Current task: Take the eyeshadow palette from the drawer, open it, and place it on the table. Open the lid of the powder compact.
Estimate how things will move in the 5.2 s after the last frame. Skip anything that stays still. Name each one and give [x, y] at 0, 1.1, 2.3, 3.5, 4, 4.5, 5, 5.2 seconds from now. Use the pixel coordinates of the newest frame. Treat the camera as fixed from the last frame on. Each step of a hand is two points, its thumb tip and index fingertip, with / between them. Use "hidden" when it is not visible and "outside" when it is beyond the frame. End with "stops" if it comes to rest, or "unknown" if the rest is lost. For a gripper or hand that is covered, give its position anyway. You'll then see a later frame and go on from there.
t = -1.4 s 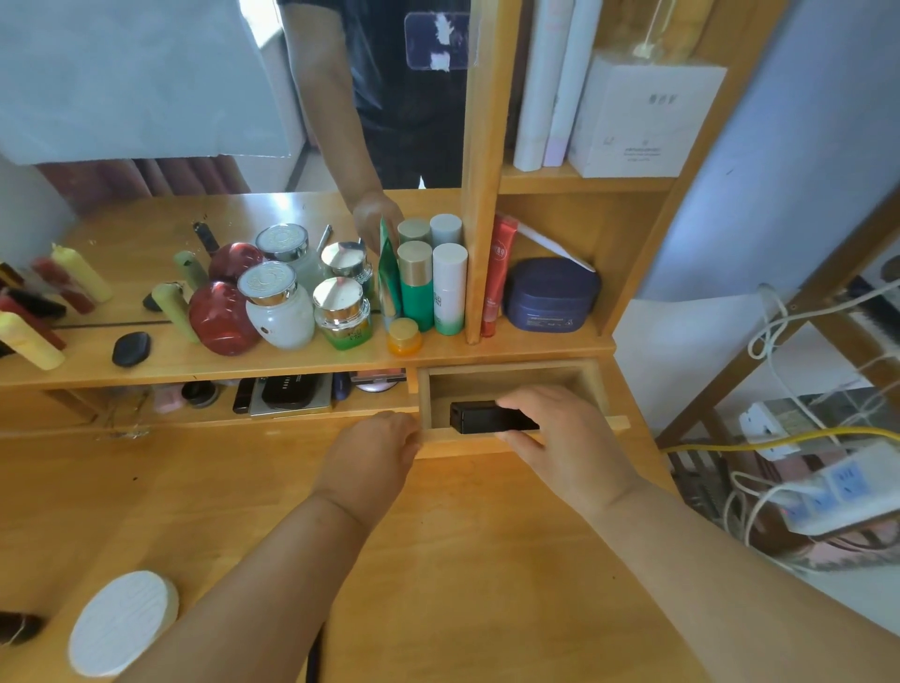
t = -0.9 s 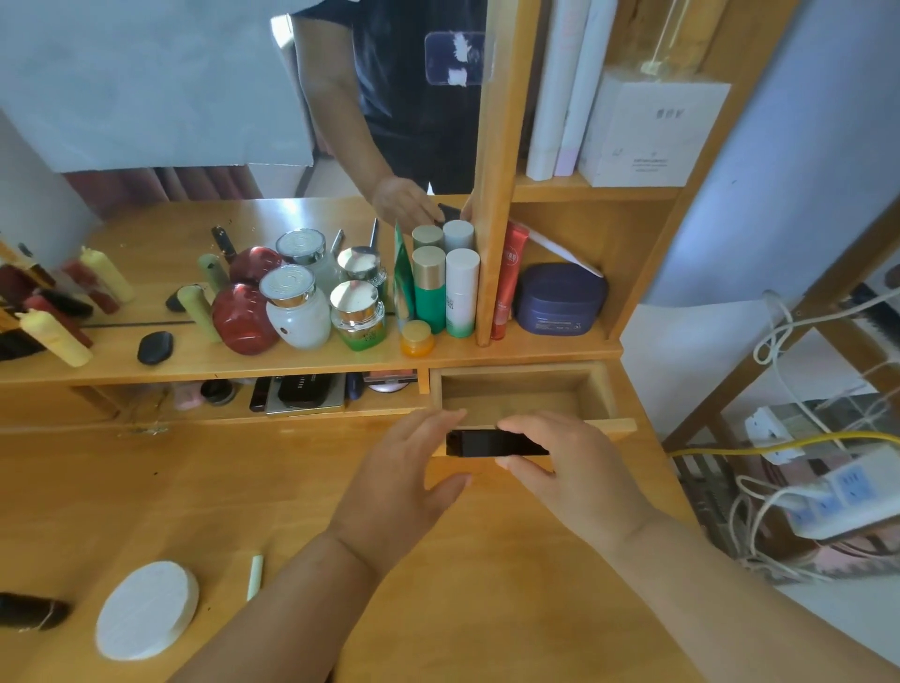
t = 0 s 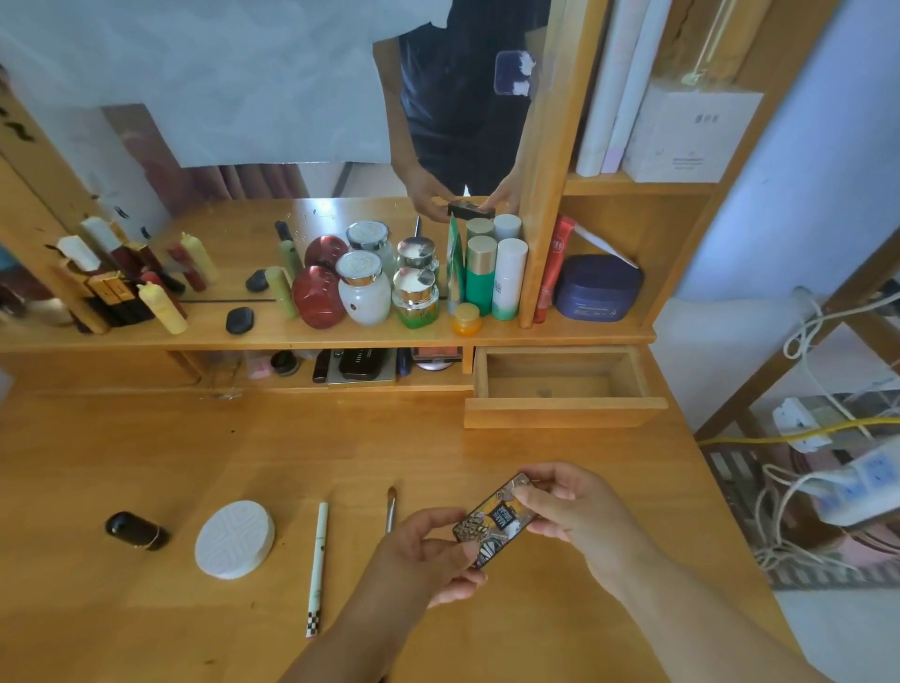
black rectangular eyeshadow palette: [496, 520] [491, 570] [508, 596] [495, 573] [476, 563] stops
left hand: [482, 554]/[471, 524] [515, 627]/[500, 486] [498, 611]/[538, 520] [469, 489]/[483, 467] [471, 467]/[485, 454] [411, 481]/[417, 445] [225, 584]/[255, 494] [206, 563]/[250, 488]
right hand: [512, 493]/[512, 476] [493, 643]/[490, 488] [516, 631]/[508, 516] outside/[545, 658] [480, 617]/[497, 588] [448, 616]/[479, 612] [280, 590]/[293, 514] [231, 583]/[253, 487]

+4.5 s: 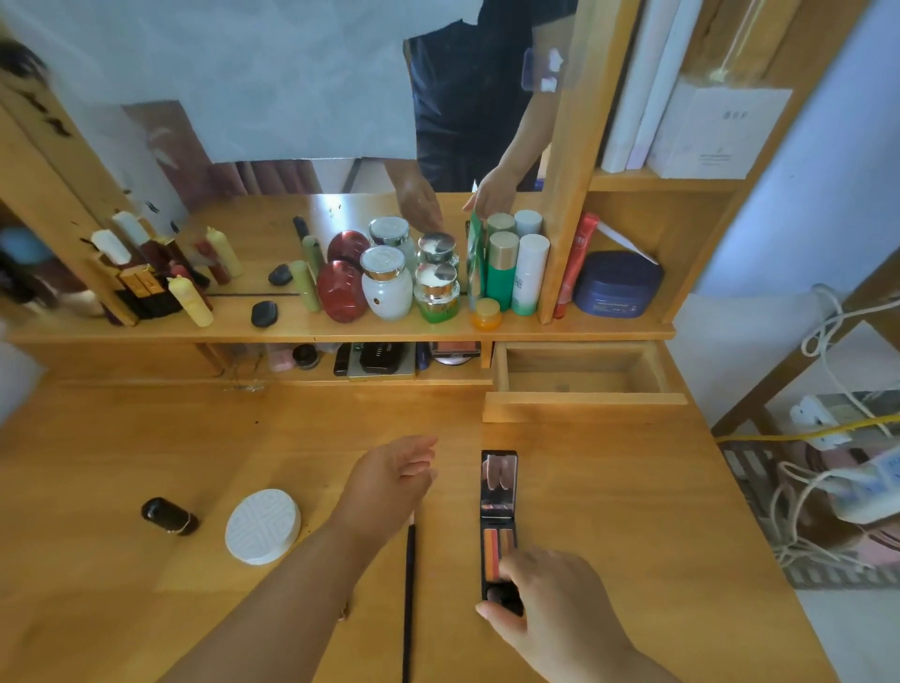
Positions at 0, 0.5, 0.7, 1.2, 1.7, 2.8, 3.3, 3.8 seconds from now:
left hand: [432, 471]/[438, 436] [253, 568]/[280, 482] [234, 548]/[275, 477] [237, 542]/[277, 484] [245, 573]/[269, 504] [242, 548]/[289, 493] [258, 469]/[278, 472] [254, 463]/[272, 466]
right hand: [472, 602]/[501, 599] [308, 575]/[319, 502] [259, 567]/[279, 475] [238, 567]/[267, 477] [241, 579]/[266, 478] [235, 578]/[289, 465] [239, 580]/[296, 465] [238, 590]/[289, 474]

